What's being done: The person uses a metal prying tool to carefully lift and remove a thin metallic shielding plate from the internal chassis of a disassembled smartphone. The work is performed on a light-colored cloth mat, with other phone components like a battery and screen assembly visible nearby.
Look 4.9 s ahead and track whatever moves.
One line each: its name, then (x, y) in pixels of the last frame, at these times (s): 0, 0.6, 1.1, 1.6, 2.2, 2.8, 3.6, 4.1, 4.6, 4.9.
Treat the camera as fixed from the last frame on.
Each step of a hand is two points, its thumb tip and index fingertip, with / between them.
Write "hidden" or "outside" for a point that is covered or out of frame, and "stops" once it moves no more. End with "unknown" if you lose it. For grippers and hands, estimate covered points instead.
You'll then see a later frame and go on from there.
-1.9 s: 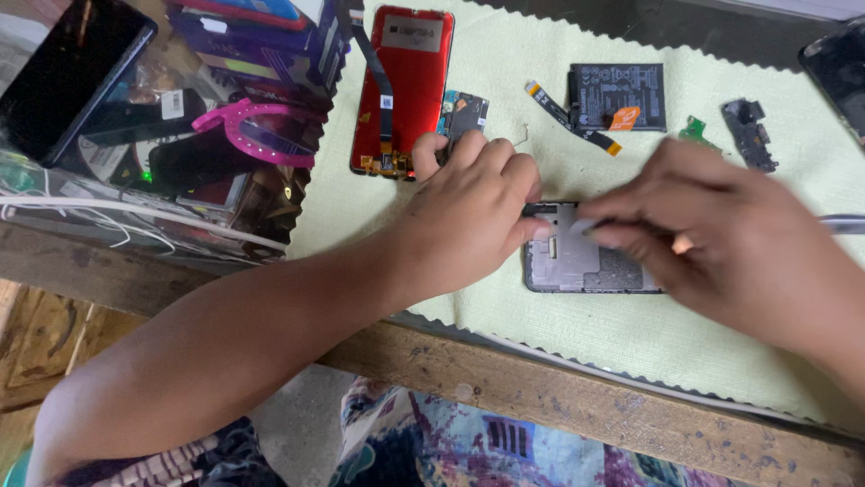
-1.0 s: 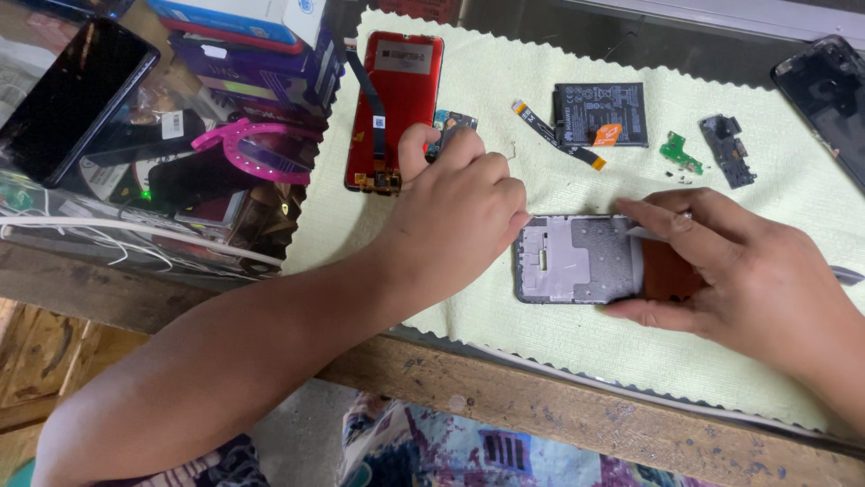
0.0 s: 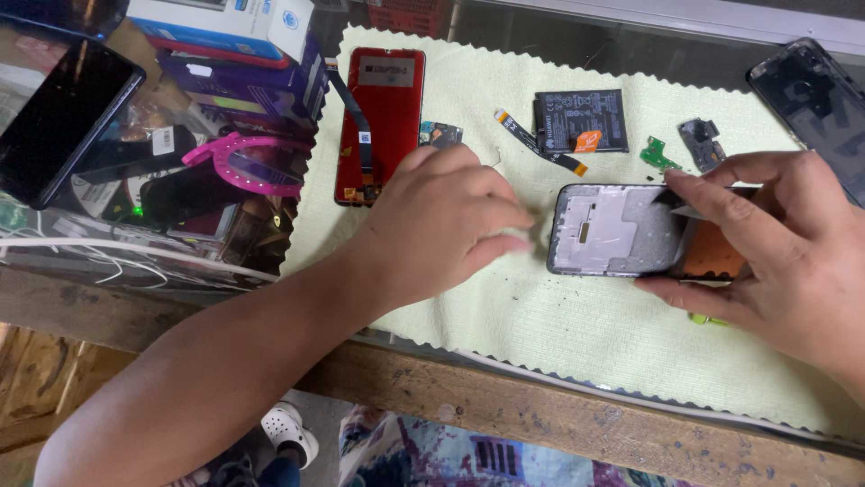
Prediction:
gray phone chassis with copper patch: (649, 233) (617, 262) (685, 225) (616, 268) (610, 286) (605, 270) (605, 267) (597, 271) stops
silver metal blade tool: (689, 212) (728, 280) (736, 208) (762, 295) (678, 218) (673, 216) (618, 168) (596, 159) (641, 222) (666, 211)
left hand: (517, 251)/(525, 222) (542, 229)/(517, 212) (516, 207)/(501, 206) (555, 240)/(541, 236) (494, 174)/(529, 146) (548, 328)/(552, 183) (577, 373)/(567, 205) (566, 391)/(554, 208) (554, 388)/(555, 194) (558, 339)/(537, 188)
right hand: (656, 276)/(677, 176) (629, 292)/(645, 210) (677, 292)/(700, 186) (588, 320)/(661, 234) (666, 247)/(651, 226) (650, 242)/(663, 187) (640, 185)/(634, 169) (613, 172)/(608, 160) (621, 266)/(683, 255) (638, 240)/(659, 251)

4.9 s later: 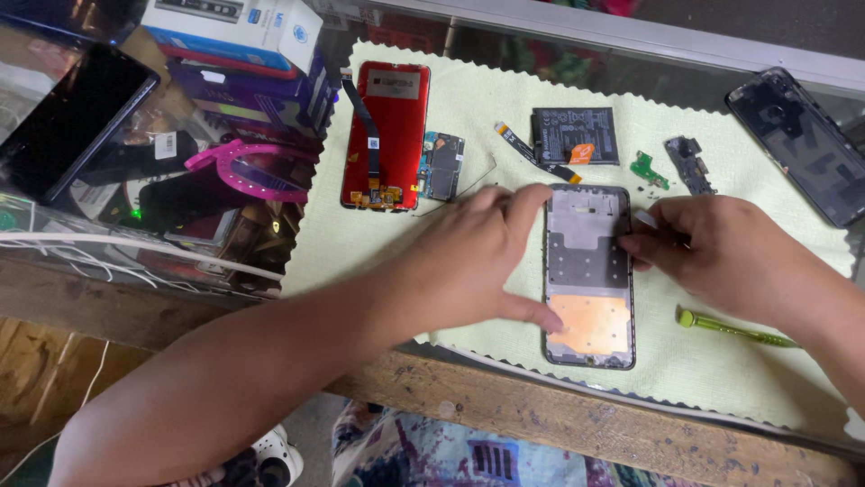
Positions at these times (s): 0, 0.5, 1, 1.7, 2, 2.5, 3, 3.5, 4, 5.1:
gray phone chassis with copper patch: (589, 276) (669, 246) (614, 258) stops
silver metal blade tool: (646, 219) (711, 170) (614, 223) (733, 281) (731, 273) (724, 256) (725, 257) (727, 265) (722, 259) (718, 255)
left hand: (549, 336)/(529, 195) (528, 311)/(530, 176) (511, 272)/(549, 198) (545, 251)/(556, 216) (544, 246)/(556, 216) stops
right hand: (621, 245)/(641, 257) (676, 181)/(665, 182) (614, 243)/(597, 219) (586, 277)/(559, 264) (576, 281)/(556, 268) (585, 291)/(550, 277) (580, 296)/(551, 279) (581, 290)/(555, 274) (575, 293)/(551, 276) (573, 291)/(551, 276)

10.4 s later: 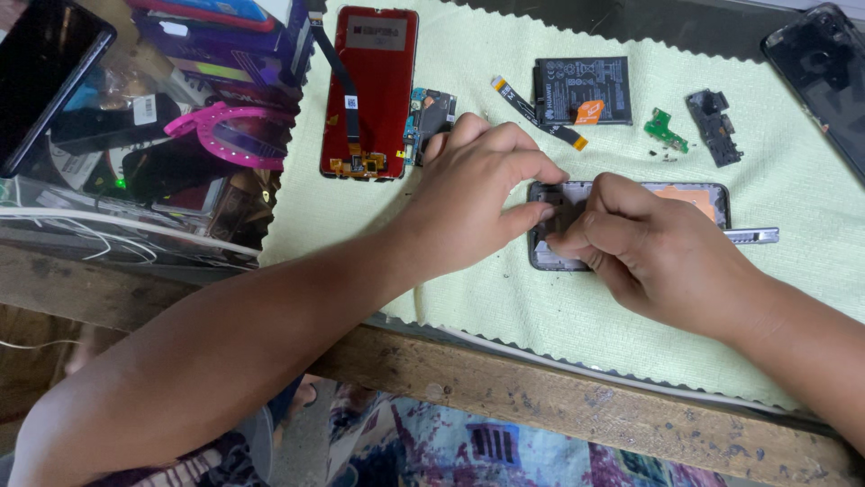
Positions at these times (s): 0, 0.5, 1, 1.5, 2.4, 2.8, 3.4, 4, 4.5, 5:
silver metal blade tool: (752, 235) (752, 236) (752, 231) (746, 225) (752, 222) (764, 231) (758, 240) (752, 203) (741, 201) (749, 169)
right hand: (578, 264)/(554, 246) (583, 263)/(559, 247) (584, 271)/(558, 254) (580, 270)/(557, 258) (582, 272)/(558, 259) (597, 278)/(554, 260) (589, 279)/(553, 261) (584, 263)/(559, 250) (582, 261)/(547, 255) (588, 269)/(552, 263)

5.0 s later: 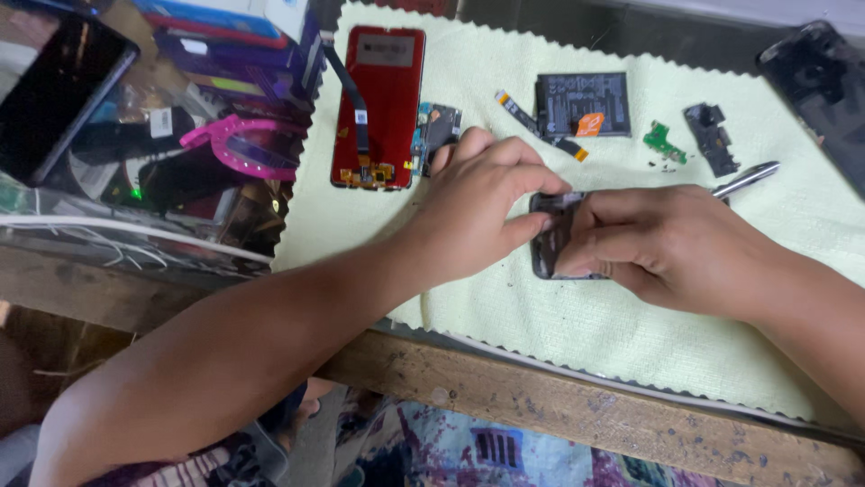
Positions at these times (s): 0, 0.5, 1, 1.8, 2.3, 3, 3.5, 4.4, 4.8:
gray phone chassis with copper patch: (624, 235) (632, 234) (655, 241) (612, 264) (617, 258) stops
silver metal blade tool: (743, 179) (850, 194) outside (668, 161) (792, 210) (777, 204) (778, 197) stops
left hand: (544, 228)/(559, 195) (532, 196)/(553, 153) (511, 228)/(545, 160) (522, 227)/(539, 169) (584, 374)/(564, 204) (575, 364)/(562, 198) stops
right hand: (590, 276)/(555, 270) (616, 283)/(617, 189) (655, 297)/(652, 176) (638, 193)/(675, 136) (611, 160)/(605, 146) (598, 165)/(588, 154) (602, 174)/(588, 163) stops

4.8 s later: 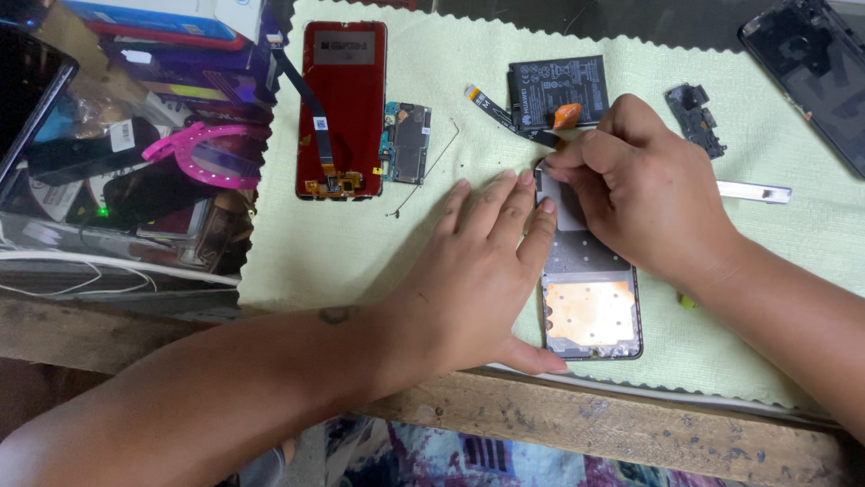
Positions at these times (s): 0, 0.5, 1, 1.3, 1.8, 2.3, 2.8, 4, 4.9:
silver metal blade tool: (753, 192) (751, 195) (756, 204) (754, 199) (747, 188) (752, 188) (751, 181) (749, 180) (760, 219)

